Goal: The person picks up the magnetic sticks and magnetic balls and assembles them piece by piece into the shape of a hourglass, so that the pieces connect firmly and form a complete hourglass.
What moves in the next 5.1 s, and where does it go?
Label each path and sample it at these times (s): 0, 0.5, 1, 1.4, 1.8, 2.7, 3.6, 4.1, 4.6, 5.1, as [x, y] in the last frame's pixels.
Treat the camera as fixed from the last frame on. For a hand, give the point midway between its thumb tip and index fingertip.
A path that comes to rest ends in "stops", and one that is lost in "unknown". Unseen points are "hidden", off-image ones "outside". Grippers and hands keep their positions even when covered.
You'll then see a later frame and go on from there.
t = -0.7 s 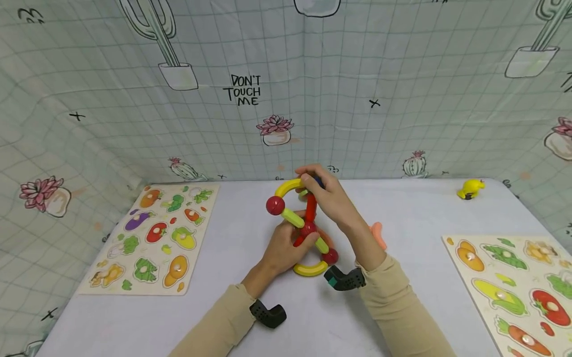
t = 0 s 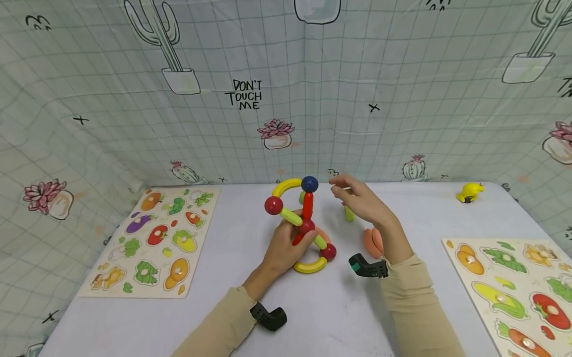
light green straight stick: [349, 213] [349, 213] [348, 211] [345, 209] [338, 206] [314, 212] [309, 216] stops
right hand: [331, 186] [345, 203] [346, 209] [344, 204] [338, 203] [315, 212] [310, 217] [320, 191] [325, 176] [314, 190]

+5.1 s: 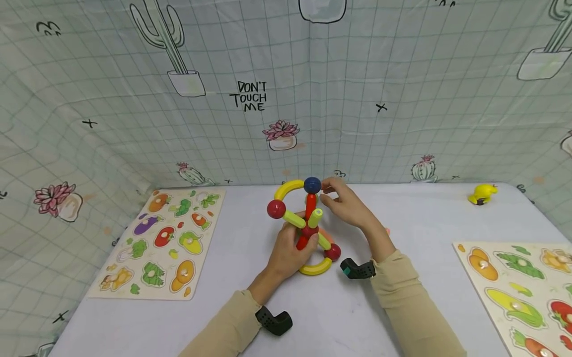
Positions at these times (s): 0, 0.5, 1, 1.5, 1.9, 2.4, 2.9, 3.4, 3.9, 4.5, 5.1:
light green magnetic ball: hidden hidden hidden hidden [319, 204] [322, 207] [334, 198] [339, 192] [342, 187] [335, 197] [323, 206]
right hand: [320, 191] [315, 198] [315, 204] [315, 207] [315, 207] [321, 205] [331, 196] [339, 188] [340, 184] [331, 196] [320, 206]

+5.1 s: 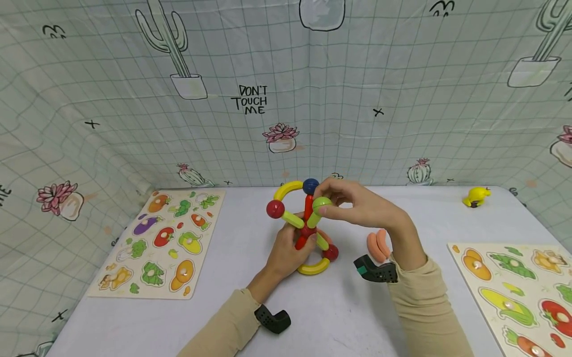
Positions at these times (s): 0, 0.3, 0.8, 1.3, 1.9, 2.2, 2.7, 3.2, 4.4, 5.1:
pink curved stick: [372, 247] [372, 247] [372, 247] [372, 247] [372, 247] [372, 248] [371, 249] [364, 245] [351, 201] [336, 194]
right hand: [319, 207] [319, 206] [330, 197] [342, 209] [365, 232] [373, 242] [374, 242] [363, 244] [351, 201] [335, 194]

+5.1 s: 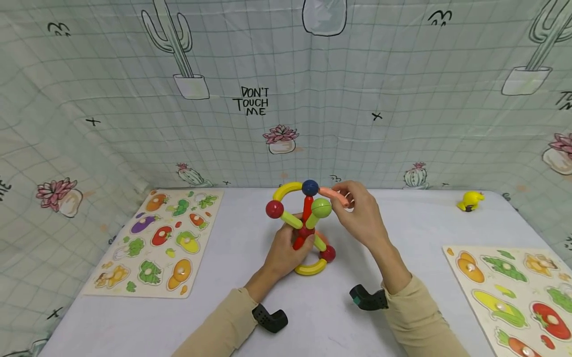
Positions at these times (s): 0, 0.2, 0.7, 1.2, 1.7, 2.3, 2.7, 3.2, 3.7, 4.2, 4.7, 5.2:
light green magnetic ball: [322, 208] [321, 208] [321, 208] [321, 208] [320, 208] [320, 209] [319, 211] [321, 212] [333, 219] [333, 216] [334, 214] [335, 207]
pink curved stick: [335, 195] [335, 194] [332, 194] [332, 195] [329, 195] [325, 195] [323, 195] [323, 197] [328, 198] [328, 196] [328, 195] [324, 191]
right hand: [334, 196] [332, 194] [337, 191] [337, 191] [333, 193] [331, 195] [328, 196] [327, 195] [335, 197] [338, 196] [352, 208] [373, 237]

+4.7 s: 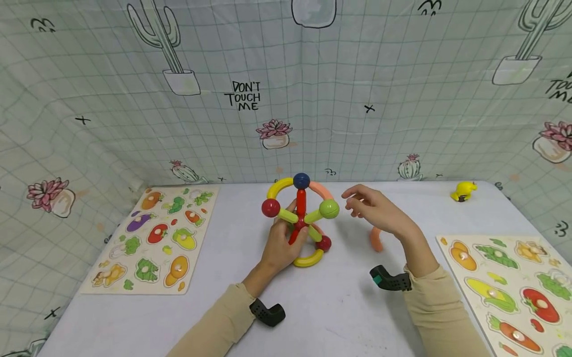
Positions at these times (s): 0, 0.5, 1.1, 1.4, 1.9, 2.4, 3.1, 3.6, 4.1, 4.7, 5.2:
pink curved stick: [374, 239] [374, 239] [377, 237] [377, 236] [371, 231] [361, 220] [367, 183] [348, 188] [318, 212] [306, 217] [299, 214]
right hand: [346, 201] [367, 230] [371, 231] [374, 237] [370, 233] [358, 220] [366, 186] [351, 193] [324, 218] [313, 224] [306, 219]

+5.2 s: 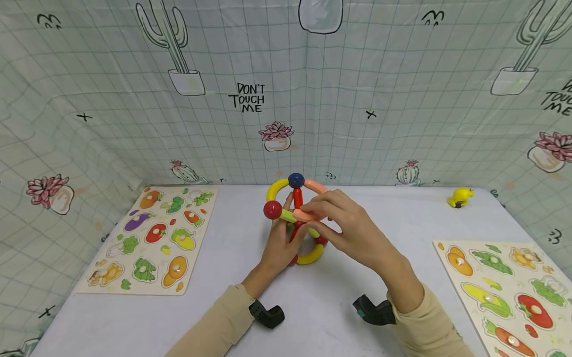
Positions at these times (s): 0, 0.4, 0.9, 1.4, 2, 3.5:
magnetic stick and ball structure: [299, 220] [298, 220] [296, 220] [296, 220] [297, 220] [314, 219]
pink curved stick: [317, 187] [315, 187] [313, 186] [313, 186] [314, 187] [332, 187]
pink curved stick: [307, 215] [300, 215] [296, 218] [297, 219] [297, 219] [311, 214]
left hand: [302, 210] [302, 210] [302, 212] [302, 211] [302, 211] [317, 218]
right hand: [308, 222] [302, 222] [294, 222] [292, 220] [294, 221] [338, 207]

